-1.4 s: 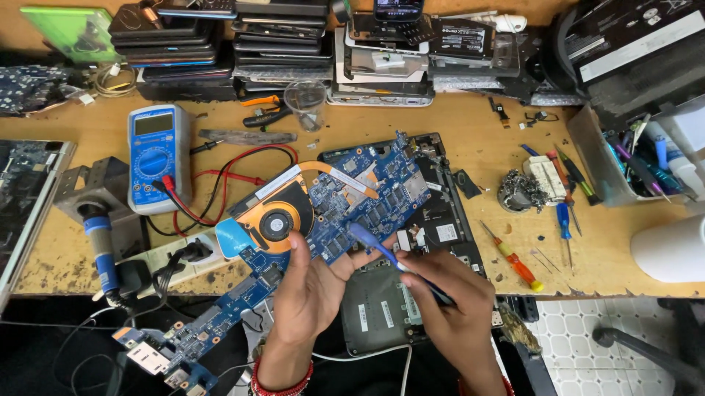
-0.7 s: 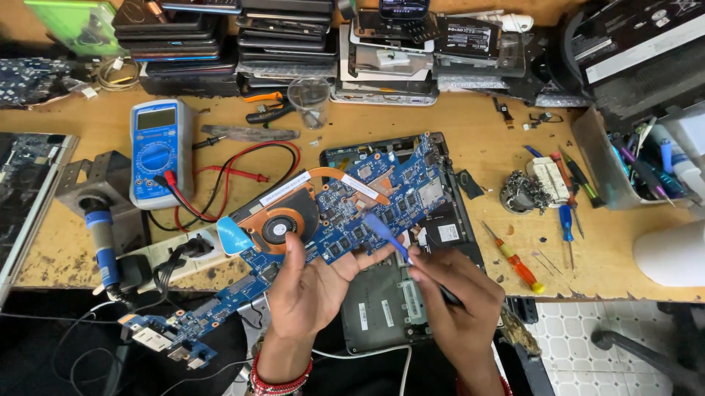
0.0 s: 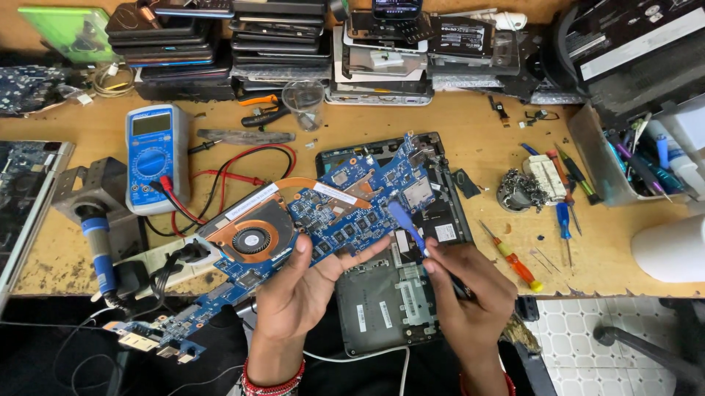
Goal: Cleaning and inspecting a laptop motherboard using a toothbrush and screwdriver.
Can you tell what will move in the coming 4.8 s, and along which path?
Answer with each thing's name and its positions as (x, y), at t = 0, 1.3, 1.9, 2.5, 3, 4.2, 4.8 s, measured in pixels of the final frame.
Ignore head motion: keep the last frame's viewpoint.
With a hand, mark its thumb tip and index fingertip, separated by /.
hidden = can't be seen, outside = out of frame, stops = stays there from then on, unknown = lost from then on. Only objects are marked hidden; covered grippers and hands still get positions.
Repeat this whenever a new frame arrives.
blue laptop motherboard with fan: (289, 239) (278, 225) (277, 225) (277, 226) (275, 226) stops
blue toothbrush: (426, 253) (460, 244) (458, 244) (443, 257) (431, 256) (430, 263) (422, 268)
left hand: (305, 234)/(331, 192) (284, 228)/(304, 181) (284, 227)/(305, 180) (282, 227)/(309, 181) (278, 226)/(298, 183) (275, 231)/(293, 190) (275, 230)/(285, 188)
right hand: (431, 258)/(436, 239) (460, 251)/(470, 231) (458, 249)/(466, 232) (444, 264)/(451, 244) (433, 261)/(437, 242) (431, 269)/(437, 252) (424, 273)/(430, 254)

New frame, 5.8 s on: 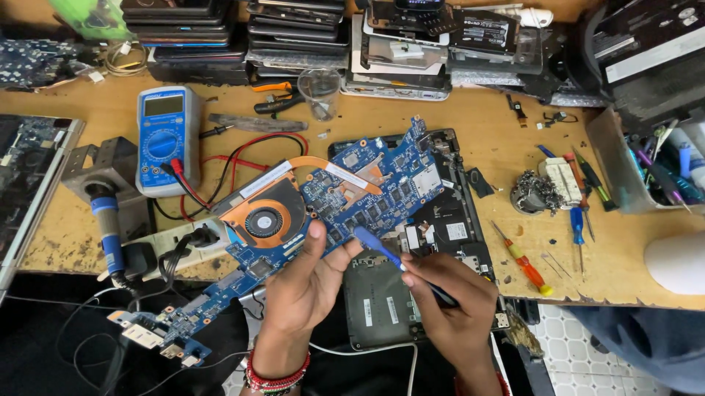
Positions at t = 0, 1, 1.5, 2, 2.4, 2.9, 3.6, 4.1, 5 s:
blue laptop motherboard with fan: (302, 220) (287, 225) (312, 240) (336, 254) (321, 241) (316, 234) (303, 220) (291, 221) (342, 191)
blue toothbrush: (404, 267) (463, 244) (471, 236) (481, 232) (466, 235) (455, 236) (482, 235) (481, 230) (469, 246)
left hand: (317, 224)/(319, 189) (299, 233)/(296, 198) (327, 243)/(324, 201) (345, 266)/(352, 249) (334, 250)/(346, 255) (326, 246)/(334, 216) (313, 230)/(315, 187) (294, 230)/(302, 178) (355, 323)/(374, 194)
right hand: (406, 274)/(410, 258) (461, 250)/(475, 235) (470, 249)/(482, 227) (477, 247)/(484, 228) (469, 248)/(478, 226) (453, 250)/(458, 229) (482, 248)/(496, 224) (483, 252)/(495, 225) (437, 289)/(425, 257)

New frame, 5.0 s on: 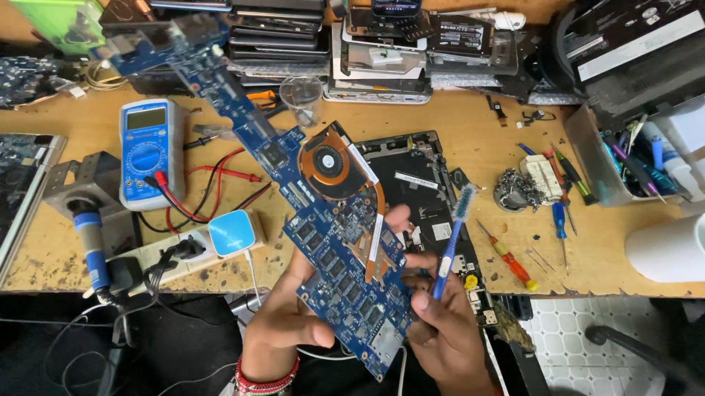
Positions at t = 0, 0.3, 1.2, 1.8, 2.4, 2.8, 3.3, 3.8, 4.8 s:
blue laptop motherboard with fan: (319, 200) (281, 199) (252, 200) (248, 197) (244, 198) (241, 200) (242, 199) (248, 202) (249, 201)
blue toothbrush: (451, 249) (458, 269) (393, 283) (392, 280) (393, 275) (399, 258) (398, 270) (385, 279) (406, 251)
left hand: (333, 332)/(354, 202) (239, 261)/(332, 187) (192, 236)/(287, 174) (209, 242)/(283, 176) (209, 250)/(275, 178) (217, 243)/(276, 179) (184, 240)/(263, 186) (192, 239)/(270, 176) (210, 241)/(281, 185)
right hand: (422, 293)/(409, 261) (457, 281)/(416, 244) (391, 295)/(398, 261) (397, 286)/(400, 257) (396, 284)/(399, 255) (405, 273)/(403, 248) (400, 280)/(407, 252) (389, 290)/(387, 266) (411, 273)/(407, 250)

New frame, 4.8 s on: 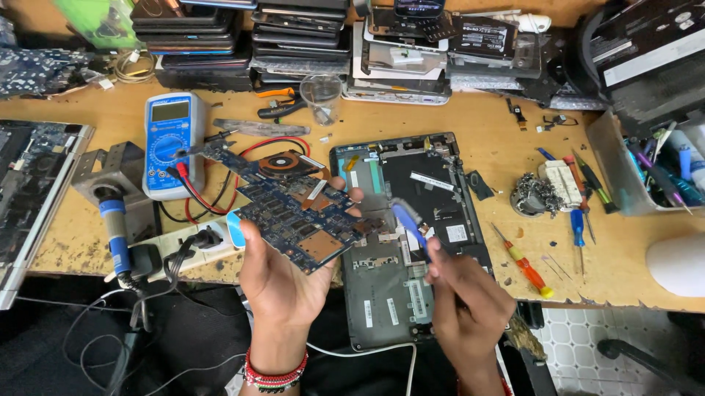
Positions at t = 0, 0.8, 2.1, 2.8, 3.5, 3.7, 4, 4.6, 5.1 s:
blue laptop motherboard with fan: (278, 189) (268, 185) (247, 159) (234, 164) (268, 178) (279, 191) (292, 196) (334, 197) (340, 193)
blue toothbrush: (427, 246) (417, 272) (418, 264) (393, 302) (407, 297) (417, 291) (432, 286) (434, 277) (433, 270)
left hand: (240, 225)/(307, 175) (291, 256)/(314, 175) (205, 246)/(289, 159) (188, 253)/(278, 161) (205, 272)/(305, 162) (209, 285)/(326, 174) (227, 290)/(345, 181) (257, 281)/(319, 212) (261, 275)/(326, 214)
right hand: (431, 269)/(429, 244) (418, 283)/(421, 258) (421, 291)/(428, 258) (402, 315)/(395, 285) (410, 313)/(404, 283) (418, 307)/(419, 275) (429, 301)/(435, 269) (434, 292)/(440, 261) (434, 287)/(439, 257)

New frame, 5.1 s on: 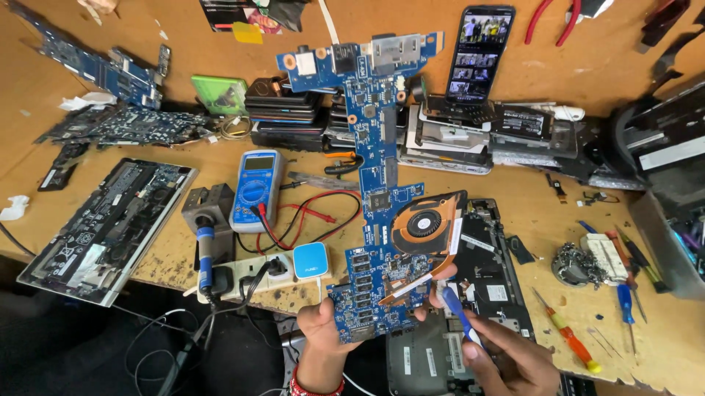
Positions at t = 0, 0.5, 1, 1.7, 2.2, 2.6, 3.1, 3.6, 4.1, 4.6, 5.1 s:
blue laptop motherboard with fan: (390, 244) (396, 246) (396, 247) (397, 249) (440, 229) (442, 243) (444, 243) (446, 244) (444, 244) (447, 244) (467, 260)
blue toothbrush: (469, 328) (470, 316) (471, 316) (470, 318) (591, 315) (602, 316) (597, 319) (593, 321) (592, 319) (596, 323) (649, 333)
left hand: (321, 304)/(377, 261) (328, 302)/(362, 253) (326, 309)/(405, 257) (327, 315)/(418, 246) (428, 309)/(393, 215) (423, 298)/(390, 226) (419, 298)/(389, 224) (419, 297)/(391, 225) (417, 297)/(392, 226) (420, 298)/(395, 225) (424, 308)/(418, 236)
right hand: (470, 345)/(475, 316) (472, 329)/(477, 307) (474, 330)/(478, 303) (469, 330)/(476, 302) (563, 331)/(569, 301) (594, 333)/(573, 302) (591, 334)/(567, 302) (587, 334)/(562, 304) (583, 333)/(559, 303) (590, 337)/(566, 305) (637, 347)/(620, 308)

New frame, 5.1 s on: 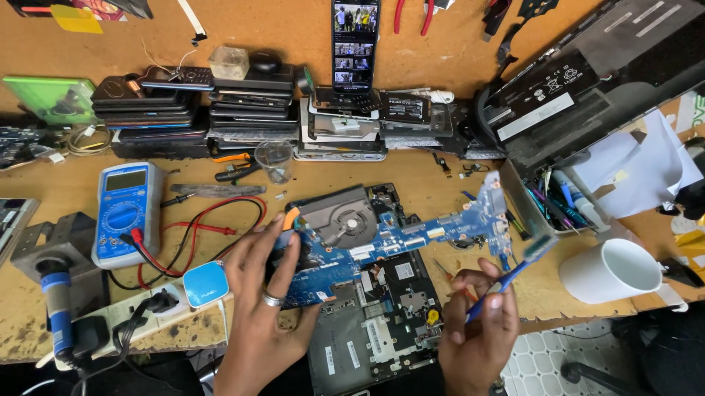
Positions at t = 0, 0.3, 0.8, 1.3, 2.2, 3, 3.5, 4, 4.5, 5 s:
blue laptop motherboard with fan: (355, 250) (378, 271) (366, 250) (308, 254) (295, 270) (257, 284) (222, 291) (213, 296) (210, 289) (222, 286)
blue toothbrush: (503, 282) (529, 277) (528, 276) (455, 272) (456, 272) (458, 277) (413, 283) (382, 295) (384, 292) (374, 298)
left hand: (323, 305)/(299, 236) (334, 314)/(345, 257) (324, 293)/(250, 242) (261, 300)/(340, 247) (239, 309)/(341, 239) (212, 321)/(313, 241) (174, 337)/(276, 231) (168, 350)/(265, 231) (171, 341)/(265, 231) (185, 332)/(285, 238)
right hand: (496, 296)/(483, 265) (537, 295)/(509, 264) (514, 289)/(495, 282) (450, 288)/(430, 282) (446, 289)/(425, 288) (447, 279)/(431, 255) (412, 293)/(416, 268) (389, 305)/(390, 280) (392, 298)/(395, 280) (379, 305)/(381, 283)

